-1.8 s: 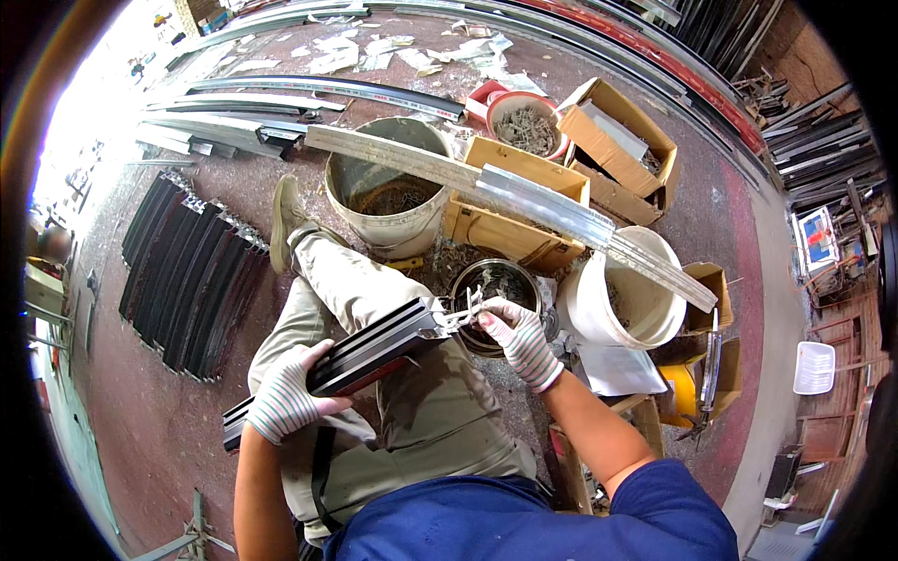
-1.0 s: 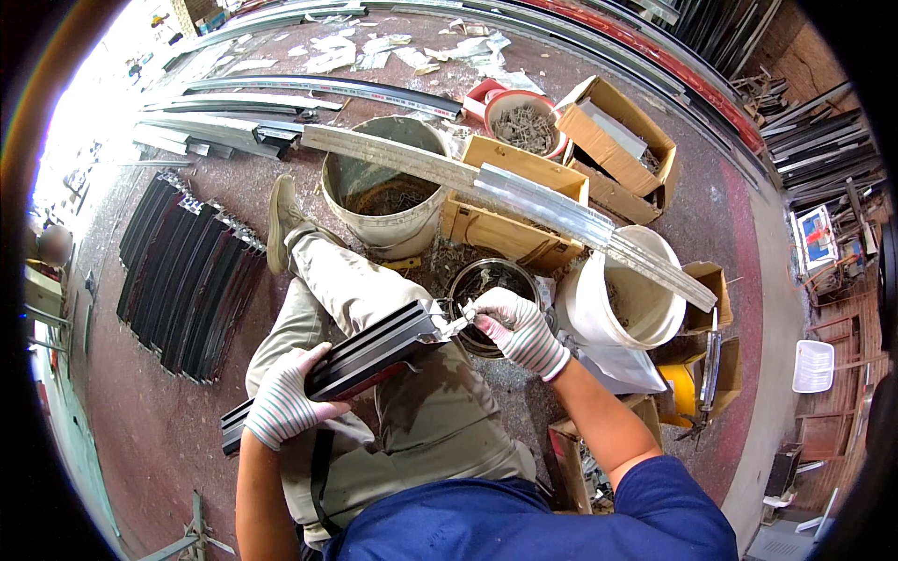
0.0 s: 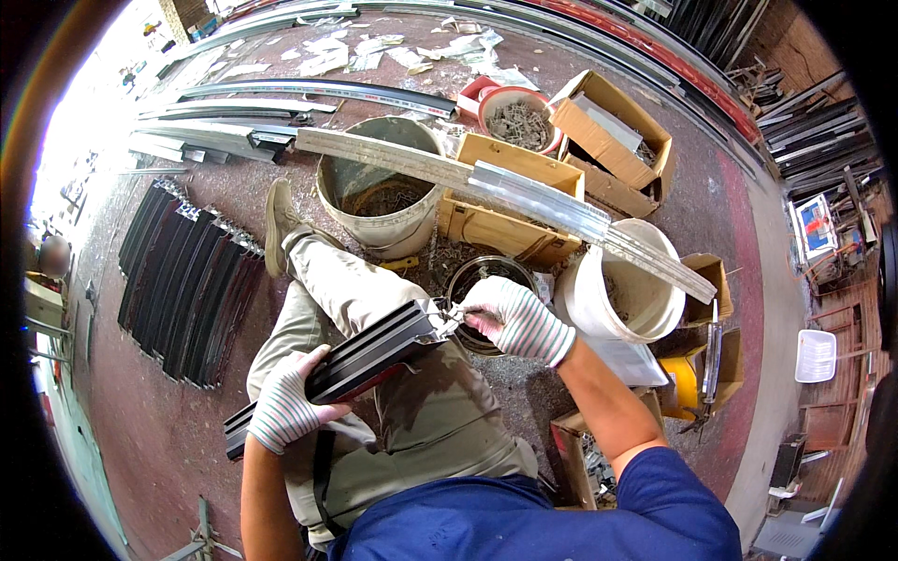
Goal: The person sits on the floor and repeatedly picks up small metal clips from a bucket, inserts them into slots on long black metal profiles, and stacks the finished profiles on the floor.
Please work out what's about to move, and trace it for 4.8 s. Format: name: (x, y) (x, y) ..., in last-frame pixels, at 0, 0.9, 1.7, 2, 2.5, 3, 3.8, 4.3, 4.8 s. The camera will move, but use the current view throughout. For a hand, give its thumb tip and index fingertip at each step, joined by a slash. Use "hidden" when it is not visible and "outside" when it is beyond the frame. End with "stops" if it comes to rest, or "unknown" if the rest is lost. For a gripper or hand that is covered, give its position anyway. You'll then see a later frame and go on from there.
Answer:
black metal profile: (338, 373) (340, 372) (340, 385) (336, 390) (338, 391) (359, 388) (366, 384) stops
metal corner clip: (448, 323) (439, 322) (449, 334) (454, 336) (457, 337) (483, 338) (491, 336) stops
flat silver corner plate: hidden hidden hidden hidden (525, 173) (499, 286) (487, 304) (482, 305) (478, 310)
left hand: (345, 414)/(326, 347) (346, 412)/(327, 347) (357, 420)/(330, 355) (364, 421)/(334, 360) (367, 420)/(336, 356) (384, 413)/(356, 352) (392, 409)/(365, 349) stops
right hand: (469, 320)/(464, 310) (478, 337)/(453, 324) (490, 204)/(497, 173) (474, 192)/(475, 154) (516, 182)/(525, 140) (513, 281)/(510, 253) (502, 299)/(497, 267) (495, 300)/(486, 269) (475, 312)/(479, 270)

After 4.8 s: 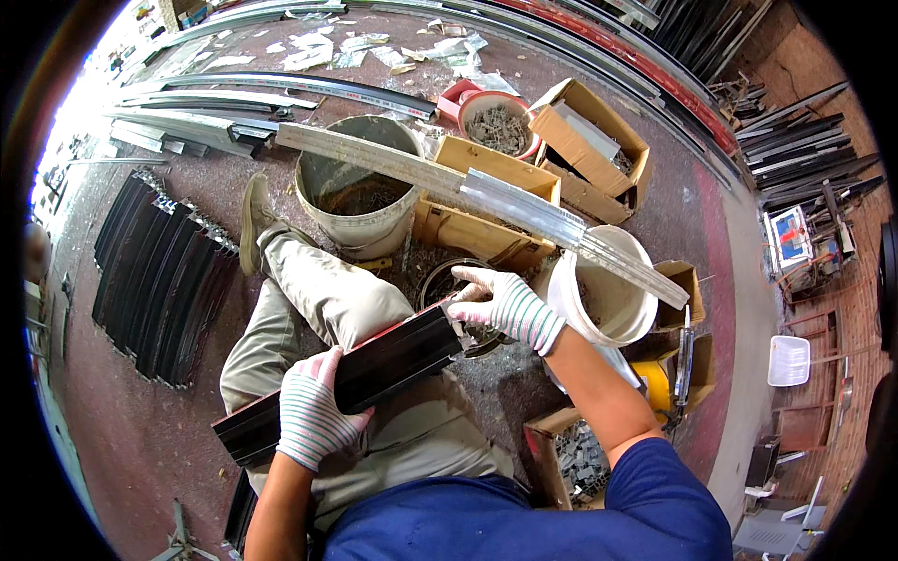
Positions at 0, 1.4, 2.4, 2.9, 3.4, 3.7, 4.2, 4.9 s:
left hand: (366, 411)/(339, 348) (363, 407)/(338, 346) (335, 419)/(322, 354) (336, 420)/(321, 355) (336, 420)/(320, 355) (337, 418)/(319, 354) (334, 418)/(320, 354) (355, 424)/(338, 359)
right hand: (450, 314)/(454, 272) (483, 288)/(485, 280) (447, 299)/(441, 298) (447, 302)/(441, 300) (447, 303)/(441, 301) (442, 304)/(435, 302) (431, 307)/(422, 307) (443, 324)/(435, 295)

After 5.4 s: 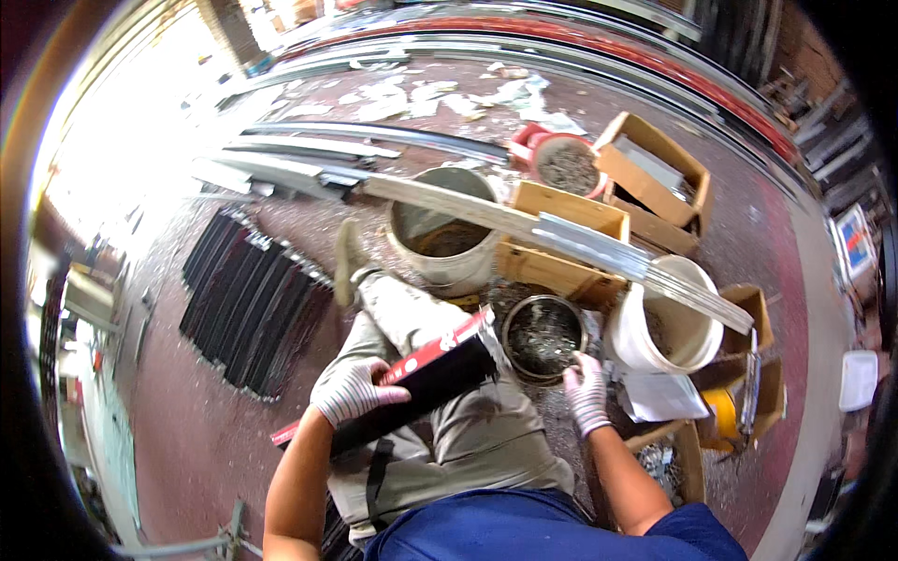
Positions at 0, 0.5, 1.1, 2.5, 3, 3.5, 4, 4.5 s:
black metal profile: (389, 393) (220, 400) (251, 397) (416, 408) stops
left hand: (405, 397)/(387, 377) (232, 407)/(210, 399) (219, 428)/(230, 415) (387, 395)/(372, 402) (391, 399)/(379, 400) (399, 396)/(387, 400) (400, 395)/(387, 399) (420, 385)/(401, 393)
right hand: (568, 371)/(576, 352) (537, 335)/(540, 315) (472, 347)/(472, 314) (564, 321)/(568, 317) (548, 348)/(554, 333) (556, 344)/(557, 343) (547, 347)/(548, 341) (553, 336)/(557, 341)

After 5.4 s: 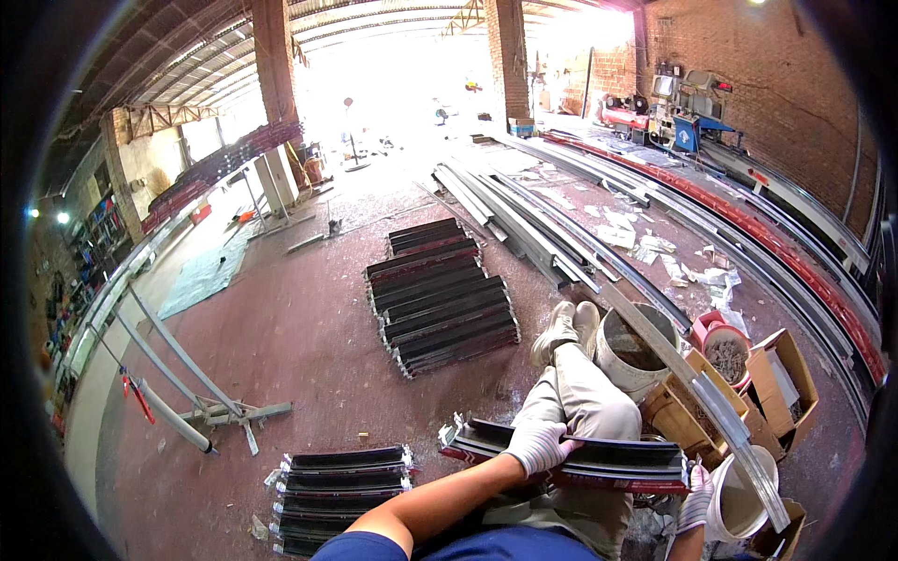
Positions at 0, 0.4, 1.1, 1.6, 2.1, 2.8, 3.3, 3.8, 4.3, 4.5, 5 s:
metal corner clip: (693, 466) (684, 460) (656, 457) (654, 458) (651, 457) (656, 450) (660, 458) stops
left hand: (582, 441)/(561, 439) (569, 454)/(549, 453) (559, 445)/(539, 444) (555, 445)/(537, 444) (558, 445)/(539, 442) stops
right hand: (698, 466)/(693, 463) (681, 466)/(679, 461) (663, 454)/(654, 455) (658, 459)/(651, 461) (651, 459)/(648, 468) (659, 453)/(657, 446) (665, 454)/(664, 447) (664, 456)/(663, 451) (660, 455)/(659, 449) (659, 457)/(658, 452) (650, 456)/(647, 446)

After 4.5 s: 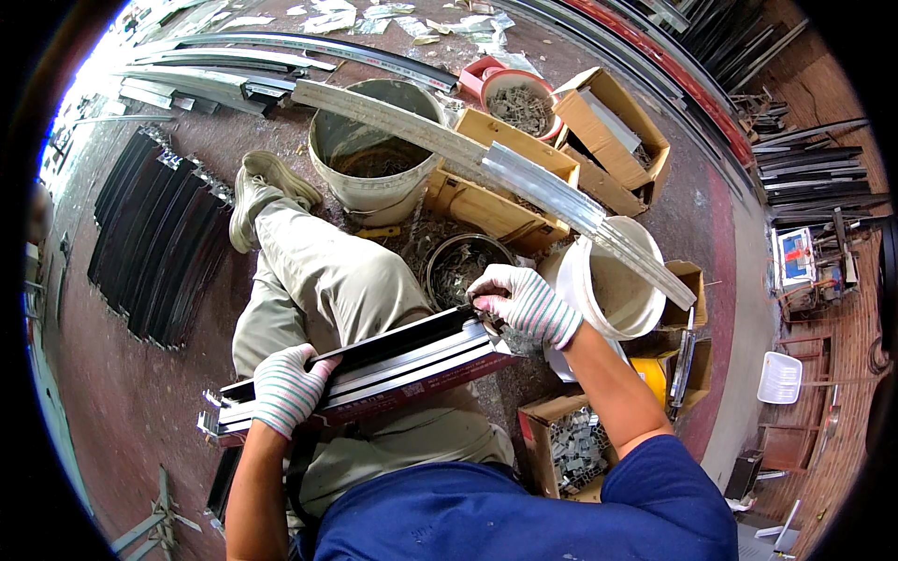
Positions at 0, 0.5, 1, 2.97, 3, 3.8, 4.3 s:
flat silver corner plate: hidden hidden hidden (595, 230) (589, 234) (517, 313) (506, 304)
right hand: (476, 303)/(470, 295) (462, 302)/(450, 287) (577, 191)/(583, 181) (591, 239)/(598, 225) (588, 243)/(587, 232) (531, 309)/(525, 302) (520, 308)/(504, 298)

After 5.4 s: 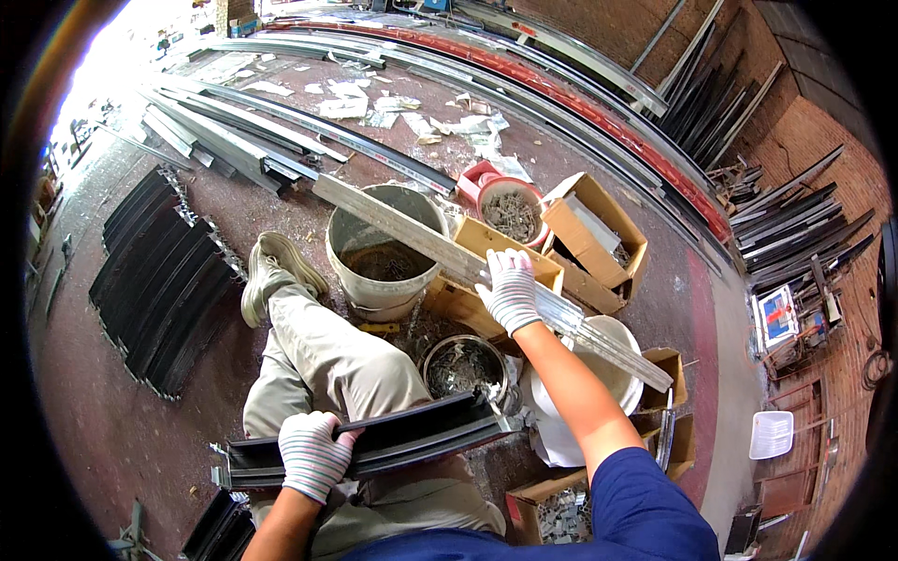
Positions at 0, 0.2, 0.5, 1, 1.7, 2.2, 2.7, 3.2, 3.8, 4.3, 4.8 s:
flat silver corner plate: hidden hidden (539, 270) (525, 390) (512, 418) (506, 420) (501, 421) (469, 420) (466, 428) (461, 423) (459, 420)
small metal clip: hidden hidden hidden hidden hidden hidden hidden hidden hidden (479, 375) (508, 397)
left hand: (357, 432)/(335, 436) (358, 432)/(336, 435) (361, 431)/(336, 433) (353, 433)/(333, 434) (352, 433)/(331, 435) (351, 434)/(330, 436) (349, 431)/(329, 432) (324, 429)/(306, 434) (322, 437)/(305, 437) (321, 432)/(303, 434) (319, 430)/(301, 434)
right hand: (478, 287)/(490, 251) (481, 277)/(488, 244) (528, 276)/(545, 243) (548, 380)/(539, 360) (528, 404)/(520, 389) (519, 407)/(513, 394) (519, 406)/(515, 392) (500, 385)/(496, 382) (473, 393)/(471, 394) (482, 383)/(481, 383) (525, 394)/(524, 395)

